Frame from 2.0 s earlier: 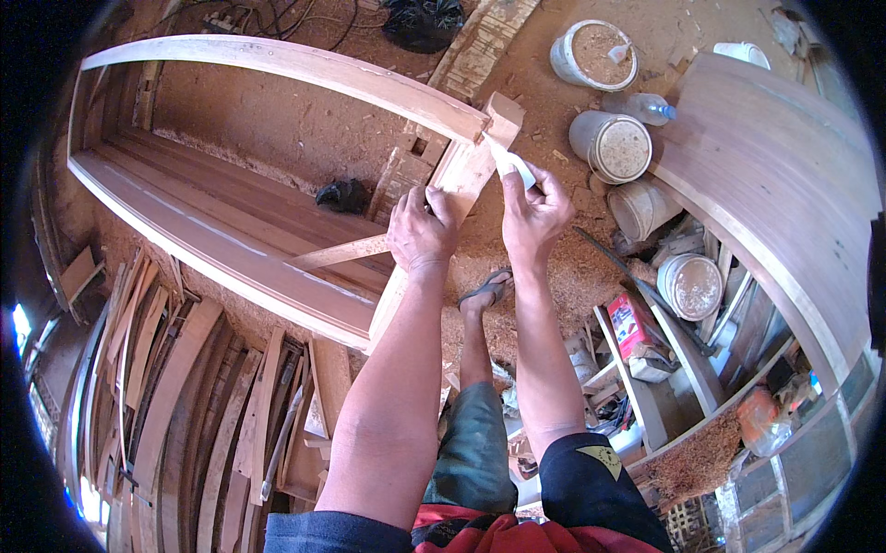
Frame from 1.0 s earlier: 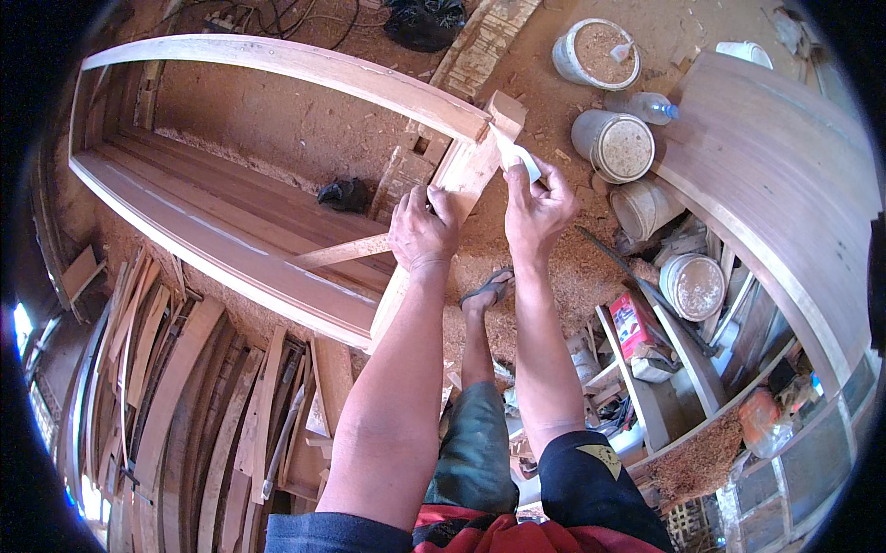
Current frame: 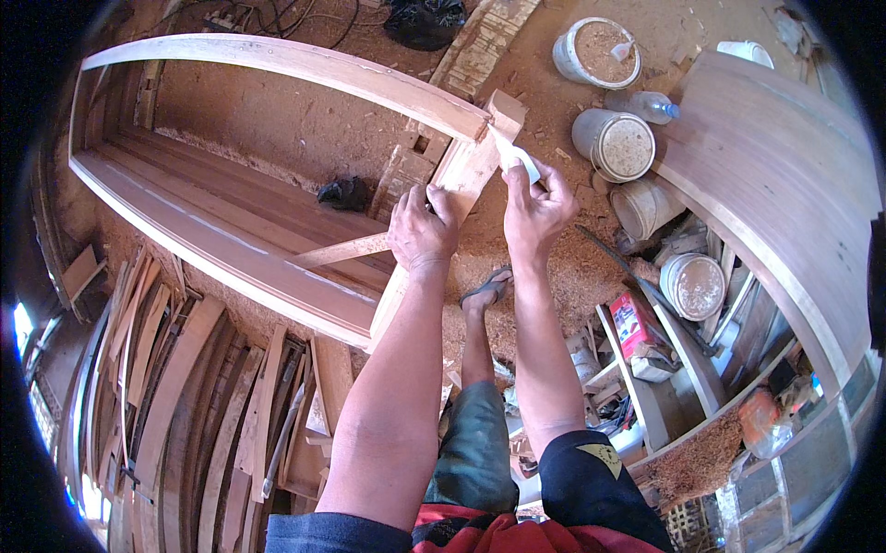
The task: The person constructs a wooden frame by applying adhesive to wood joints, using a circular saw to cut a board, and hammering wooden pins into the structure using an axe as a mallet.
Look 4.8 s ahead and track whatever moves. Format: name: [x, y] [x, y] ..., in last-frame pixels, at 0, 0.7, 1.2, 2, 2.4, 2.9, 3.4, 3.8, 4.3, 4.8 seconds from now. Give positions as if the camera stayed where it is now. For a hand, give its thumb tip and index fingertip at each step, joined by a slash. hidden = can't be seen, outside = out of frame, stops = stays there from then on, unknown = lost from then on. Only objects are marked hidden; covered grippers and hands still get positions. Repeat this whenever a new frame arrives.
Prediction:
small white glue bottle: [516, 160] [527, 175] [531, 318] [534, 507] [532, 513] [537, 493] [540, 498] [548, 510] hidden hidden
left hand: [434, 188]/[429, 199] [434, 187]/[430, 196] [428, 168]/[411, 187] [443, 382]/[441, 367] [454, 437]/[455, 421] [412, 465]/[408, 452] [411, 479]/[407, 465] [407, 461]/[407, 450] [405, 458]/[400, 437] [345, 452]/[341, 437]
right hand: [516, 162]/[520, 157] [524, 183]/[532, 173] [521, 329]/[536, 312] [531, 507]/[531, 505] [534, 512]/[533, 513] [541, 492]/[535, 491] [541, 498]/[536, 497] [539, 511]/[538, 511] [464, 481]/[466, 474] [543, 489]/[540, 485]

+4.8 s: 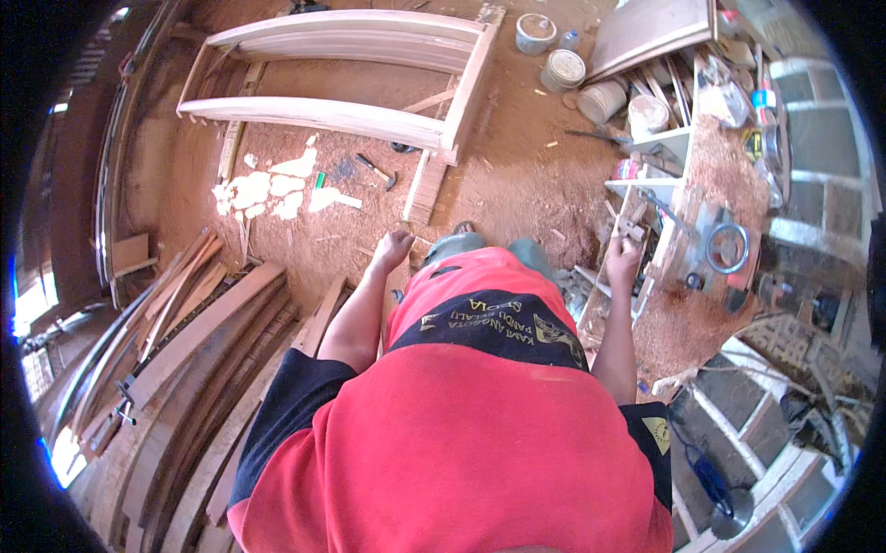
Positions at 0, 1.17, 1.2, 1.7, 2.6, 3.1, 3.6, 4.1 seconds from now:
left hand: [413, 234]/[408, 236] [402, 291]/[402, 293] [402, 296]/[402, 298] [334, 302]/[338, 302] [257, 287]/[263, 288] [172, 230]/[180, 232] [145, 215]/[149, 218] [135, 197]/[138, 199]
right hand: [614, 234]/[613, 249] [503, 147]/[505, 145] [497, 150]/[499, 148] [389, 148]/[394, 145] [236, 166]/[241, 163] [169, 155]/[174, 152] [149, 147]/[155, 142] [124, 150]/[127, 148]

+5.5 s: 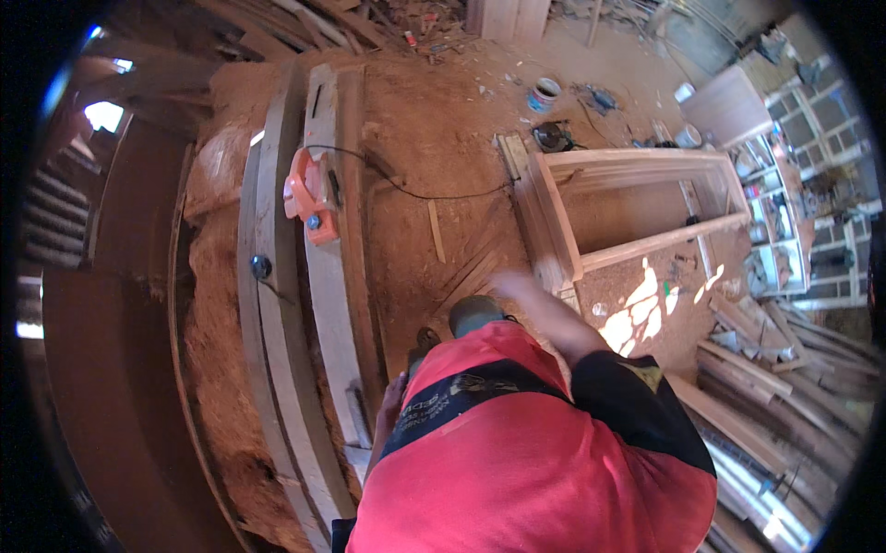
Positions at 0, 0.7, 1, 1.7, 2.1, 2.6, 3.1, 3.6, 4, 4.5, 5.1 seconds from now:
left hand: [401, 376]/[414, 378] [408, 289]/[408, 299] [375, 218]/[377, 227] [407, 89]/[399, 98] [453, 3]/[448, 10] [476, 40]/[470, 43] [550, 36]/[552, 38] [622, 69]/[620, 71] [664, 85]/[662, 88] [657, 116]/[656, 121] [640, 166]/[638, 170]
right hand: [483, 287]/[481, 277] [523, 317]/[526, 321] [519, 180]/[523, 187] [528, 170]/[531, 174] [493, 102]/[497, 107] [530, 98]/[531, 104] [589, 86]/[588, 92] [592, 91]/[586, 92] [642, 100]/[640, 106] [602, 99]/[598, 102] [558, 160]/[551, 165]

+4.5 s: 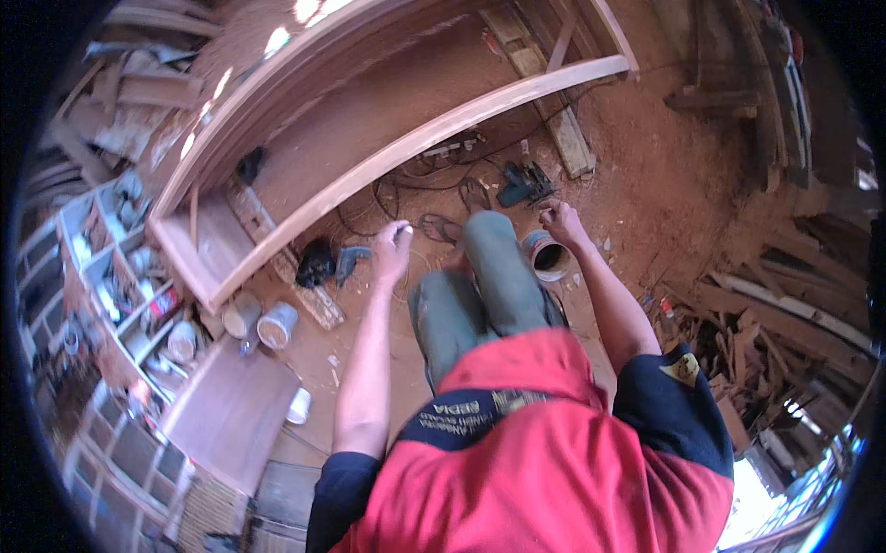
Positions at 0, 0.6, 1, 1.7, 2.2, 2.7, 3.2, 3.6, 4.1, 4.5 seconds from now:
blue and silver circular saw: [525, 182] [539, 192] [542, 207] [587, 139] [608, 64] [623, 56] stops
left hand: [406, 230]/[403, 223] [426, 110]/[419, 116] [420, 117]/[412, 126] [428, 103]/[419, 98] [583, 38]/[613, 40] [603, 31]/[621, 37] [606, 21]/[620, 25] [608, 22]/[618, 25] [606, 20]/[614, 24] [619, 26]/[625, 27]
right hand: [540, 215]/[540, 209] [498, 162]/[503, 155] [524, 186]/[533, 184] [591, 132]/[590, 135] [605, 50]/[609, 54] [618, 26]/[625, 36] [627, 20]/[630, 32] stops

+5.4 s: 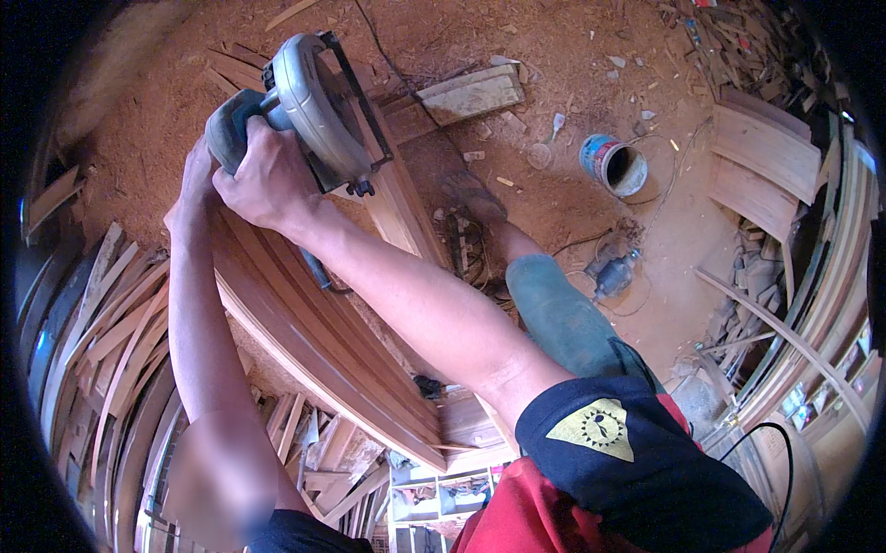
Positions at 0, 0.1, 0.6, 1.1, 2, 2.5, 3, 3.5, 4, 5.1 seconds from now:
blue and silver circular saw: [299, 118] [294, 113] [282, 89] [325, 330] [522, 480] [519, 480] [535, 483] [538, 458] stops
left hand: [238, 146]/[235, 124] [236, 141]/[232, 121] [221, 126]/[221, 103] [345, 373]/[320, 367] [547, 471]/[543, 467] [540, 469]/[535, 470] [552, 477]/[548, 478] [553, 455]/[548, 454] stops
right hand: [219, 168]/[245, 142] [217, 159]/[244, 138] [197, 139]/[225, 113] [383, 434]/[331, 411] [562, 494]/[544, 499] [553, 484]/[538, 490] [565, 491]/[550, 491] [560, 466]/[550, 464] stops

